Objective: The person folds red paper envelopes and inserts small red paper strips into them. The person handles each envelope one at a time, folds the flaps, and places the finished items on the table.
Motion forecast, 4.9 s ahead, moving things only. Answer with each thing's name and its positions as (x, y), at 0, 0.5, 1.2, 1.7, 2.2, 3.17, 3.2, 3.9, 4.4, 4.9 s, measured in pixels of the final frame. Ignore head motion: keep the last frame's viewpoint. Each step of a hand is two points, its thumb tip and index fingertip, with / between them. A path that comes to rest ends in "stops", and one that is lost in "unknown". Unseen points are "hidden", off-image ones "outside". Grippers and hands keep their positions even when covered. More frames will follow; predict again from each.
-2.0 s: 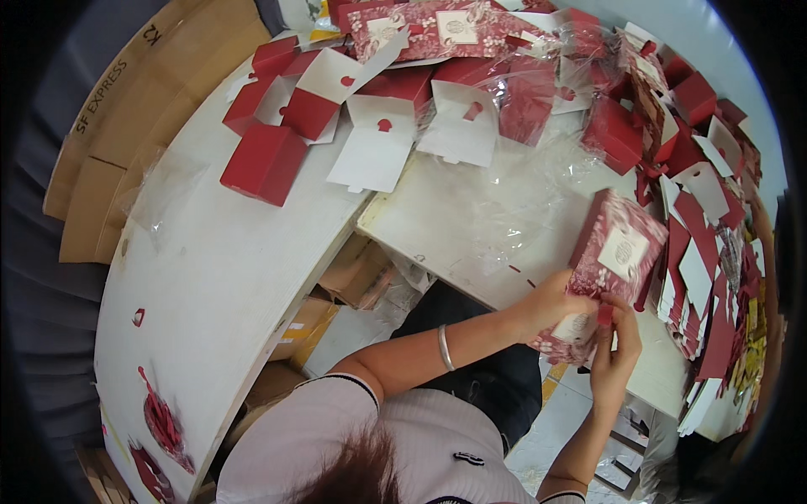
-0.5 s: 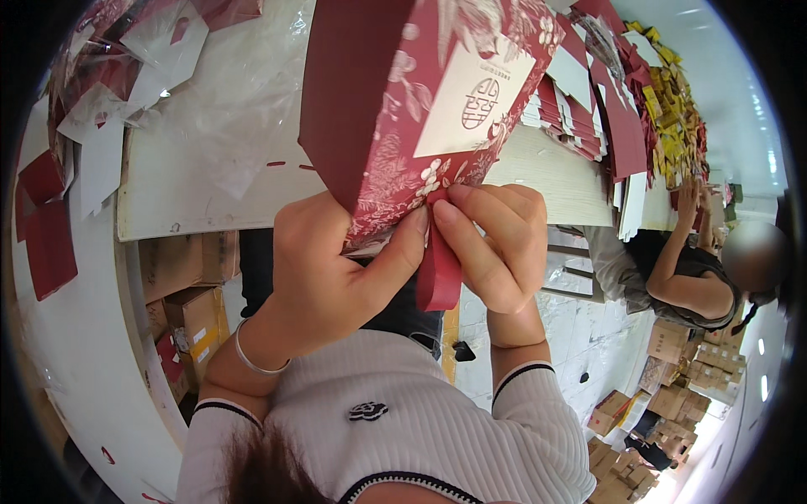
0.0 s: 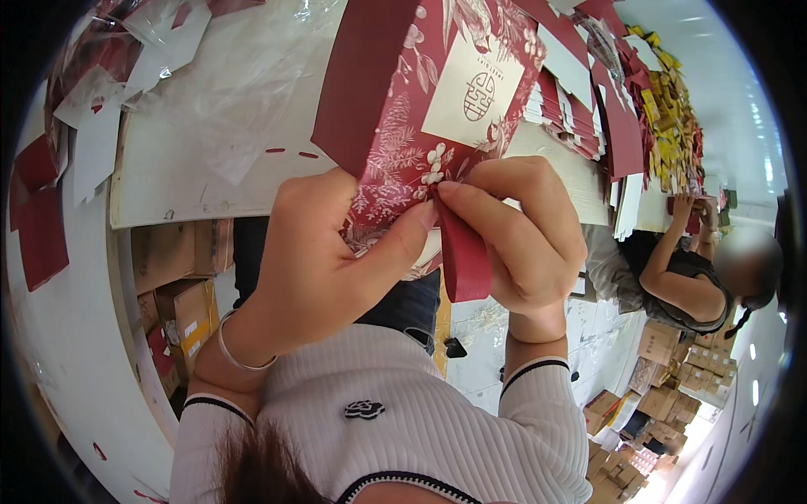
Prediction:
red floral paper gift box: (422, 126) (419, 186) (412, 189) (410, 185) (418, 181) outside outside hidden hidden hidden
red ribbon strip: (464, 252) (482, 152) (404, 144) (406, 143) (434, 124) hidden hidden hidden hidden hidden
red floral paper gift box: (571, 67) (571, 67) (571, 67) (571, 67) (571, 67) (571, 67) (571, 67) (551, 53) (534, 88) (481, 79)
left hand: (426, 212)/(416, 197) (400, 199)/(414, 177) (384, 167)/(409, 164) (400, 184)/(409, 180) (394, 210)/(389, 187) (240, 17)/(295, 4) (250, 26)/(302, 12) (353, 109)/(375, 110) unknown
right hand: (447, 227)/(456, 190) (455, 185)/(455, 158) (445, 166)/(440, 154) (440, 172)/(443, 158) (436, 158)/(441, 149) (679, 42)/(618, 20) (705, 48)/(651, 35) (540, 47)/(552, 42) (649, 96)/(619, 58) (665, 95)/(583, 31)

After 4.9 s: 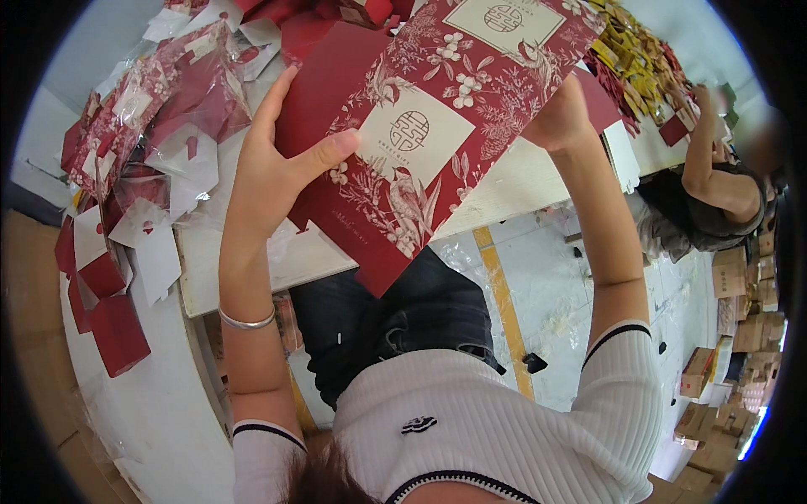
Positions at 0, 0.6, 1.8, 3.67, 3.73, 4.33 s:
red floral paper gift box: (416, 126) (381, 134) (384, 89) (367, 177) (366, 175) (365, 169)
left hand: (362, 139)/(309, 72) (341, 165)/(358, 136) (292, 121)/(297, 15) (348, 176)/(343, 144) (347, 176)/(347, 144) (344, 182)/(350, 144)
right hand: (541, 51)/(463, 46) (461, 100)/(435, 66) (356, 29)/(319, 49) (402, 175)/(391, 127) (397, 170)/(389, 121) (398, 169)/(389, 146)

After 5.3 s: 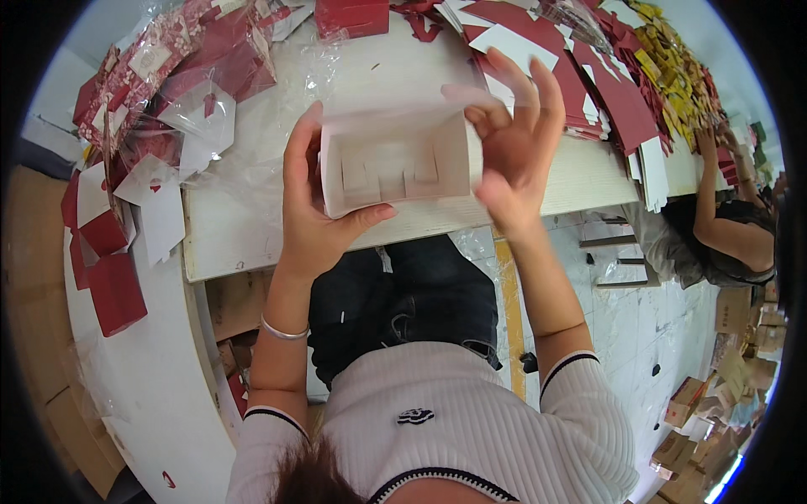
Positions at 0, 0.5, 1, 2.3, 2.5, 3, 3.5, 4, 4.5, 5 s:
red floral paper gift box: (398, 157) (377, 173) (353, 145) (361, 131) (361, 131) (361, 131) (361, 131) (361, 131) (361, 131) (370, 160)
red ribbon strip: hidden hidden hidden (467, 91) (444, 165) (437, 210) (443, 156) (440, 152) (433, 176) (402, 116)
left hand: (399, 211)/(312, 105) (331, 171)/(354, 163) (367, 186)/(366, 174) (446, 173)/(424, 99) (429, 201)/(420, 141) (422, 213)/(432, 206) (410, 175)/(412, 160) (407, 180)/(402, 151) (407, 192)/(396, 160) (327, 201)/(335, 199)
right hand: (463, 178)/(470, 92) (416, 197)/(388, 185) (410, 207)/(375, 163) (450, 101)/(443, 73) (455, 144)/(435, 104) (445, 192)/(414, 158) (446, 160)/(430, 115) (447, 160)/(441, 138) (425, 192)/(417, 172) (399, 121)/(400, 111)

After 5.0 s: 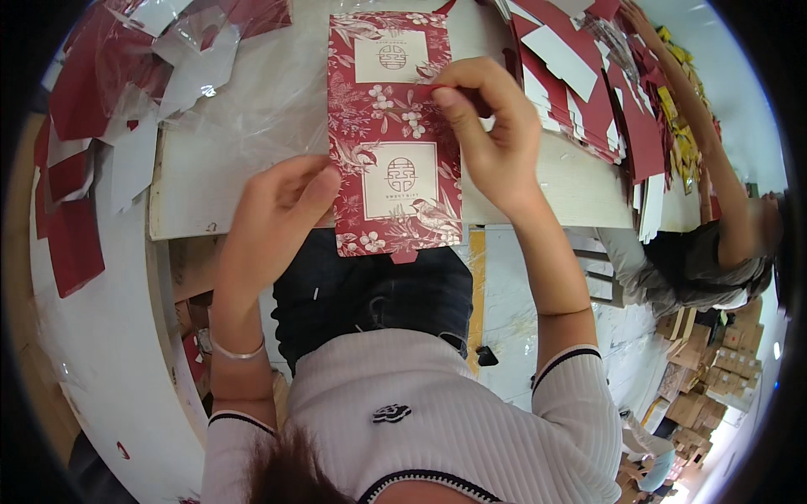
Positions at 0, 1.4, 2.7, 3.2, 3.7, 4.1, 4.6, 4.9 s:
red floral paper gift box: (393, 132) (416, 141) (440, 132) (409, 86) hidden hidden hidden hidden
red ribbon strip: (444, 92) (426, 119) (452, 55) (417, 95) hidden hidden hidden hidden
red floral paper gift box: (564, 53) (564, 53) (564, 53) (564, 53) (564, 53) (552, 53) (654, 19) (600, 76)
left hand: (337, 170)/(340, 168) (402, 137)/(411, 132) (401, 109)/(416, 83) (357, 17)/outside (361, 55)/(373, 41) (376, 89)/(393, 88) (482, 149)/(462, 28) (424, 82)/(491, 1)
right hand: (439, 97)/(444, 86) (434, 122)/(427, 113) (474, 25)/outside (554, 223)/(517, 50) (567, 31)/(585, 15) (564, 63)/(573, 58) outside (626, 93)/(610, 14)

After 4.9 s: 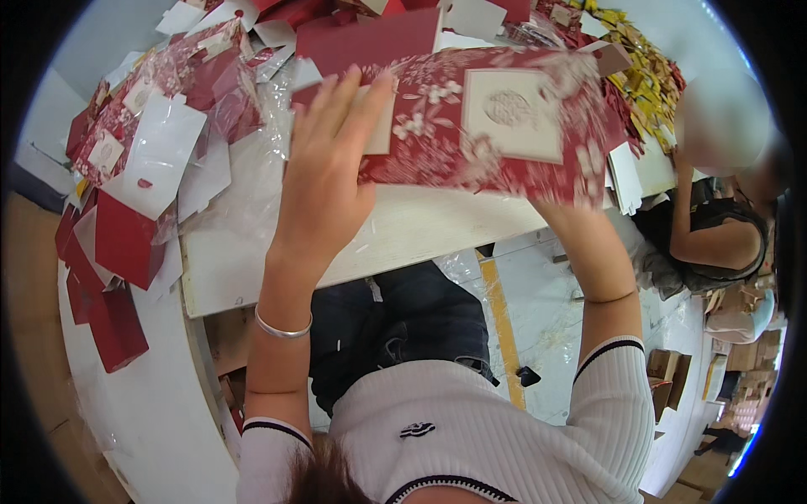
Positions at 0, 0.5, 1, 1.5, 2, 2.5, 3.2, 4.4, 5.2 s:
red floral paper gift box: (441, 113) (390, 142) (429, 180) (377, 167) (416, 174) (379, 133) (386, 178) (369, 159) (353, 157)
left hand: (364, 156)/(383, 79) (389, 154)/(399, 147) (433, 206)/(345, 97) (301, 128)/(339, 118) (400, 236)/(336, 111) (361, 200)/(310, 116) (341, 180)/(322, 123) (334, 193)/(337, 165) (360, 203)/(272, 118)
right hand: (481, 108)/(475, 38) (421, 121)/(448, 78) (395, 91)/(422, 102) (414, 77)/(394, 52) (415, 95)/(395, 70) (442, 130)/(448, 58) (428, 167)/(442, 110) (410, 171)/(386, 150) (412, 211)/(418, 126)

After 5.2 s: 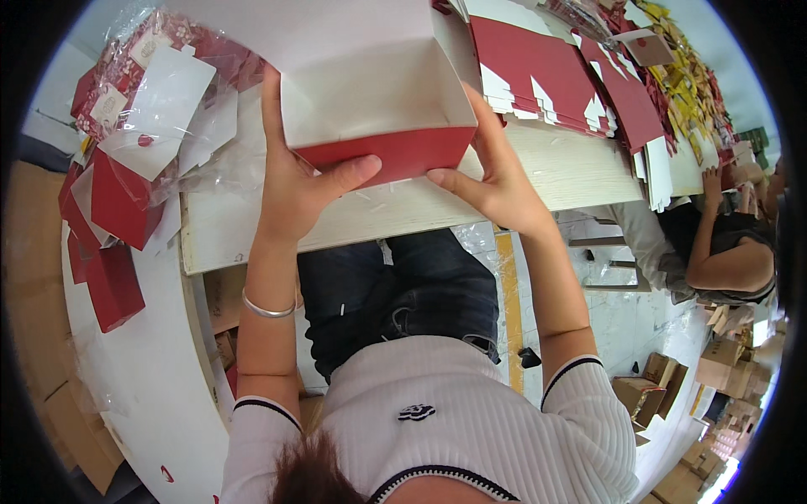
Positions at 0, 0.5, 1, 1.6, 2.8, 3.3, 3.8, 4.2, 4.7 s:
red floral paper gift box: (372, 107) (410, 145) (369, 147) (366, 163) (371, 150) stops
red ribbon strip: hidden hidden hidden (413, 21) (442, 143) (410, 185) (407, 180) stops
left hand: (377, 159)/(281, 61) (388, 185)/(323, 97) (352, 165)/(362, 147) (352, 181)/(360, 165) (388, 158)/(381, 140) (390, 188)/(397, 165) (401, 192)/(392, 177) (397, 187)/(391, 158) (401, 190)/(392, 162)
right hand: (435, 173)/(449, 80) (456, 134)/(438, 92) (429, 175)/(398, 146) (427, 29)/(412, 18) (481, 110)/(503, 106) (428, 180)/(426, 150) (432, 170)/(421, 148) (427, 159)/(413, 142) (431, 171)/(418, 146)

